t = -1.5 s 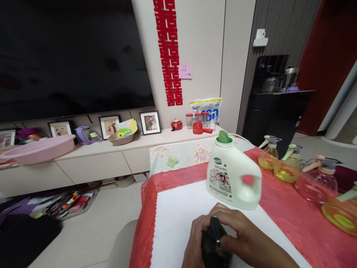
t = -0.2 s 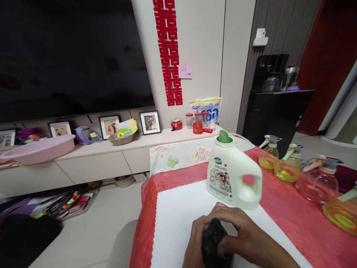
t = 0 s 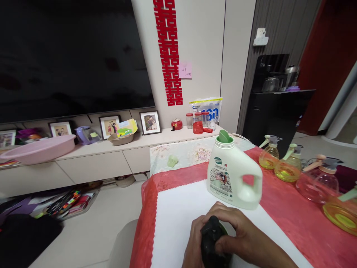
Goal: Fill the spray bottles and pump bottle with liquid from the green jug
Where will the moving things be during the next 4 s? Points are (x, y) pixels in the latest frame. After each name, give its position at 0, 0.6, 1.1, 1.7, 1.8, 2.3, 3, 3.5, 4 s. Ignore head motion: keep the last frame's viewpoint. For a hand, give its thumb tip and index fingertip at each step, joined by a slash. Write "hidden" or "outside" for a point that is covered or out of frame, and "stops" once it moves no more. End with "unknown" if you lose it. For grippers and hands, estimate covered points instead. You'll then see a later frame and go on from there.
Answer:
dark green pump bottle: (215, 252) (216, 252) (215, 252) (215, 253) (215, 253) (214, 254) (213, 248) (213, 250) (207, 245)
black pump head with white tube: (214, 228) (213, 228) (213, 228) (212, 227) (212, 227) (211, 228) (212, 218) (209, 223) (204, 218)
left hand: (221, 245)/(217, 219) (218, 242)/(215, 220) (217, 242)/(216, 224) (219, 244)/(215, 222) (222, 248)/(215, 223) (217, 247)/(208, 221) (218, 253)/(204, 217) (214, 240)/(215, 223) (210, 238)/(204, 215)
right hand: (213, 250)/(202, 227) (216, 251)/(201, 228) (217, 251)/(202, 229) (218, 250)/(211, 240) (216, 253)/(206, 234) (215, 253)/(205, 236) (212, 240)/(211, 230) (209, 246)/(207, 239) (204, 239)/(205, 233)

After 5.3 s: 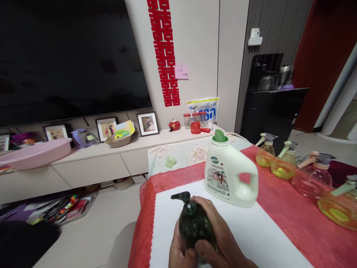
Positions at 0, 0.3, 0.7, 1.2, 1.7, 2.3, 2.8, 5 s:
dark green pump bottle: (196, 229) (195, 221) (200, 226) (210, 235) (206, 232) (200, 221) (215, 217) (354, 239)
black pump head with white tube: (185, 200) (183, 191) (189, 189) (195, 203) (192, 197) (191, 188) (216, 186) outside
left hand: (187, 239)/(190, 211) (180, 233)/(183, 206) (178, 222)/(192, 206) (187, 242)/(196, 208) (185, 237)/(195, 205) (183, 226)/(191, 201) (203, 235)/(200, 213) (205, 238)/(208, 223)
right hand: (198, 241)/(197, 200) (192, 249)/(196, 194) (199, 252)/(202, 194) (220, 201)/(205, 205) (210, 198)/(207, 209) (200, 235)/(200, 190) (214, 235)/(218, 186) (301, 231)/(299, 212)

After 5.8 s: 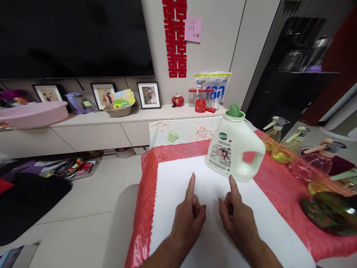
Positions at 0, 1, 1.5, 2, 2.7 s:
left hand: (202, 206)/(191, 175) (196, 207)/(196, 180) (196, 207)/(198, 181) (196, 207)/(198, 181) (194, 224)/(198, 190)
right hand: (223, 199)/(231, 177) (225, 202)/(220, 179) (224, 201)/(219, 180) (224, 202)/(218, 180) (239, 188)/(238, 179)

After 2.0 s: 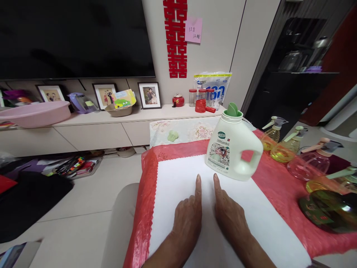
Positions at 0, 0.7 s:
left hand: (195, 205)/(197, 180) (193, 221)/(197, 188)
right hand: (223, 200)/(217, 178) (237, 186)/(237, 177)

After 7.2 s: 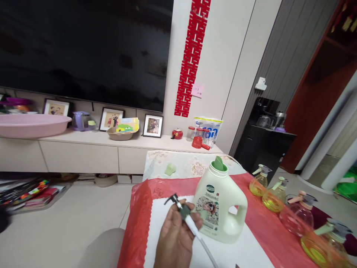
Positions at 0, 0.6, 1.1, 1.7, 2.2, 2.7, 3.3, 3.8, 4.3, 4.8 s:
dark green pump bottle: hidden (270, 207) (248, 171) (243, 165) (241, 163) (239, 160) (237, 156) (235, 153) (233, 152) (232, 151)
black pump head with white tube: (184, 212) (187, 222) (188, 225) stops
left hand: (179, 206)/(182, 204) (188, 217)/(188, 216) (189, 221)/(189, 220) (188, 221)/(190, 221) stops

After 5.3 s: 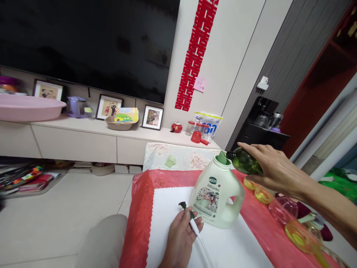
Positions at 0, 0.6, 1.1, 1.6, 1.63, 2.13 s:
dark green pump bottle: (247, 162) (236, 261) (219, 258) (218, 259) (218, 259) (215, 256)
black pump head with white tube: (189, 213) (169, 199) (170, 203) (187, 214) (188, 214) (196, 220)
left hand: (189, 211)/(191, 210) (166, 196)/(168, 195) (169, 199)/(165, 198) (189, 212)/(182, 207) (190, 212)/(183, 207) (200, 223)/(196, 214)
right hand: (248, 170)/(238, 144) outside/(234, 228) outside/(217, 227) outside/(218, 228) outside/(218, 228) outside/(217, 226)

